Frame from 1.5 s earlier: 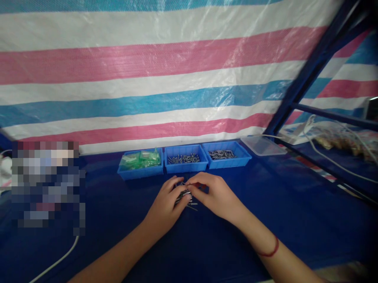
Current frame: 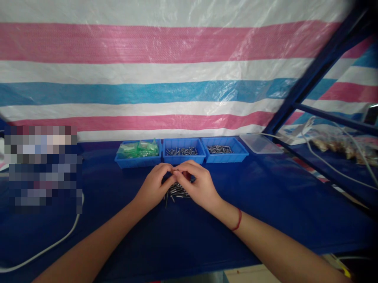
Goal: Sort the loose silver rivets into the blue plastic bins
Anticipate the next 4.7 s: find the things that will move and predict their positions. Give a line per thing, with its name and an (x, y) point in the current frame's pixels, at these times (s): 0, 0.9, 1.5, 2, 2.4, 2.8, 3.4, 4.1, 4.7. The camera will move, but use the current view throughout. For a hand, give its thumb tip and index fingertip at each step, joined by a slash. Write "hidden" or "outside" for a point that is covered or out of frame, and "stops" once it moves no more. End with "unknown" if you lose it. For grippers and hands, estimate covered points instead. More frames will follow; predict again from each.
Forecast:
silver rivet: (173, 170) (217, 135) hidden hidden hidden hidden hidden hidden hidden
silver rivet: hidden hidden hidden (179, 177) (178, 169) (179, 169) (178, 170) (178, 165) (213, 142)
left hand: (177, 175)/(177, 175) (177, 179)/(180, 173) (177, 184)/(179, 180) (176, 178)/(179, 178) (174, 173)/(175, 171) (177, 175)/(178, 174) (177, 175)/(178, 175) (174, 173)/(174, 167) (179, 187)/(183, 183)
right hand: (178, 173)/(172, 173) (225, 139)/(220, 138) (197, 159)/(195, 163) (182, 183)/(178, 179) (182, 170)/(181, 174) (182, 169)/(180, 169) (182, 170)/(178, 170) (186, 167)/(181, 169) (215, 144)/(212, 141)

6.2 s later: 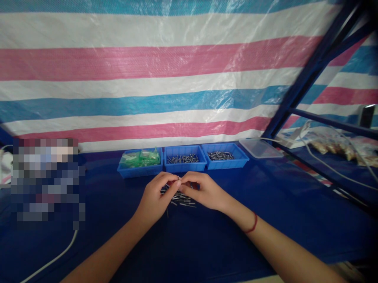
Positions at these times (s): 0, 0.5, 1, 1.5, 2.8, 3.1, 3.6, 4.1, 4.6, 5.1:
silver rivet: (180, 180) (180, 180) (182, 178) (197, 155) hidden hidden hidden hidden hidden hidden
left hand: (178, 183)/(181, 183) (178, 183)/(180, 182) (175, 180)/(178, 178) (178, 184)/(178, 173) (175, 182)/(178, 185) (178, 183)/(178, 176) (177, 182)/(179, 184) (176, 182)/(179, 181) (177, 183)/(180, 184) (175, 190)/(173, 180)
right hand: (179, 187)/(176, 189) (180, 188)/(179, 188) (184, 181)/(183, 180) (204, 156)/(202, 158) (183, 188)/(183, 194) (181, 186)/(182, 192) (182, 187)/(180, 191) (182, 185)/(181, 187) (184, 180)/(184, 182) (218, 149)/(217, 148)

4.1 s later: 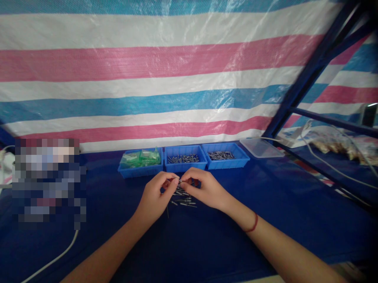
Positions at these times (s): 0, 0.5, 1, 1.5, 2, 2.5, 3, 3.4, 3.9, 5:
left hand: (176, 182)/(179, 181) (178, 183)/(180, 184) (175, 190)/(174, 180) (175, 191)/(178, 189) (176, 186)/(177, 188) (179, 184)/(179, 184) (178, 183)/(179, 182) (177, 183)/(180, 184) (172, 207)/(167, 183) (172, 193)/(174, 195)
right hand: (183, 185)/(181, 187) (184, 180)/(184, 182) (218, 149)/(218, 148) (201, 163)/(196, 164) (185, 186)/(182, 185) (183, 187)/(181, 193) (184, 185)/(184, 188) (184, 181)/(184, 184) (223, 148)/(223, 142) (188, 181)/(185, 184)

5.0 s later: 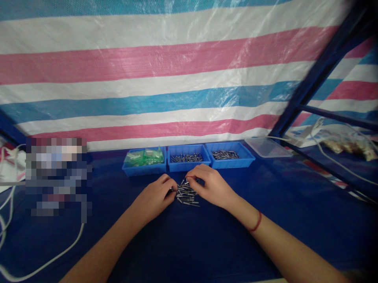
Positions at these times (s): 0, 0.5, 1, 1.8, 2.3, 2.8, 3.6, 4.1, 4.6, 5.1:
left hand: (175, 192)/(177, 194) (178, 184)/(181, 185) (180, 182)/(182, 180) (181, 182)/(184, 180) (181, 183)/(183, 183) (178, 194)/(175, 186) (180, 184)/(180, 184) (181, 182)/(180, 186) (186, 187)/(186, 193) (183, 186)/(184, 186)
right hand: (191, 180)/(188, 183) (185, 189)/(182, 187) (182, 189)/(179, 191) (183, 188)/(185, 191) (186, 183)/(186, 184) (219, 150)/(220, 148) (185, 186)/(185, 182) (186, 181)/(186, 182) stops

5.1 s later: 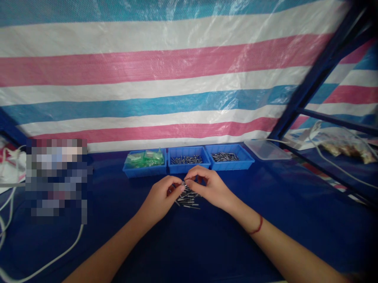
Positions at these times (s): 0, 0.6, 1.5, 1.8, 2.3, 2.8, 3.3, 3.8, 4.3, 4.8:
left hand: (183, 188)/(184, 188) (183, 186)/(182, 174) (176, 193)/(176, 194) (178, 188)/(180, 182) (183, 183)/(184, 185) (186, 186)/(187, 190) (181, 181)/(180, 180) (174, 198)/(177, 193) (175, 186)/(177, 189) (182, 185)/(182, 183)
right hand: (187, 182)/(186, 183) (190, 178)/(189, 181) (190, 186)/(186, 185) (190, 185)/(186, 185) (185, 181)/(185, 182) (187, 179)/(187, 181) (186, 182)/(185, 183) (221, 152)/(223, 153) (188, 186)/(188, 189) (185, 191)/(185, 196)

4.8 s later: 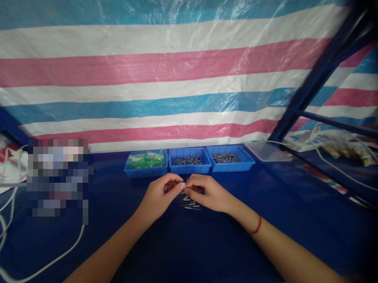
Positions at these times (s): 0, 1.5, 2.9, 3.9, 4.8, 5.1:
silver rivet: (185, 186) (191, 172) (221, 219) stops
silver rivet: hidden hidden (185, 180) (186, 184) (186, 176) (219, 151)
left hand: (184, 185)/(183, 184) (184, 189)/(185, 185) (181, 183)/(183, 182) (187, 189)/(189, 193) (183, 187)/(184, 185) (179, 200)/(183, 196)
right hand: (186, 192)/(187, 196) (198, 168)/(199, 176) (192, 182)/(191, 186) (189, 184)/(190, 187) (194, 178)/(192, 182) (224, 153)/(223, 152)

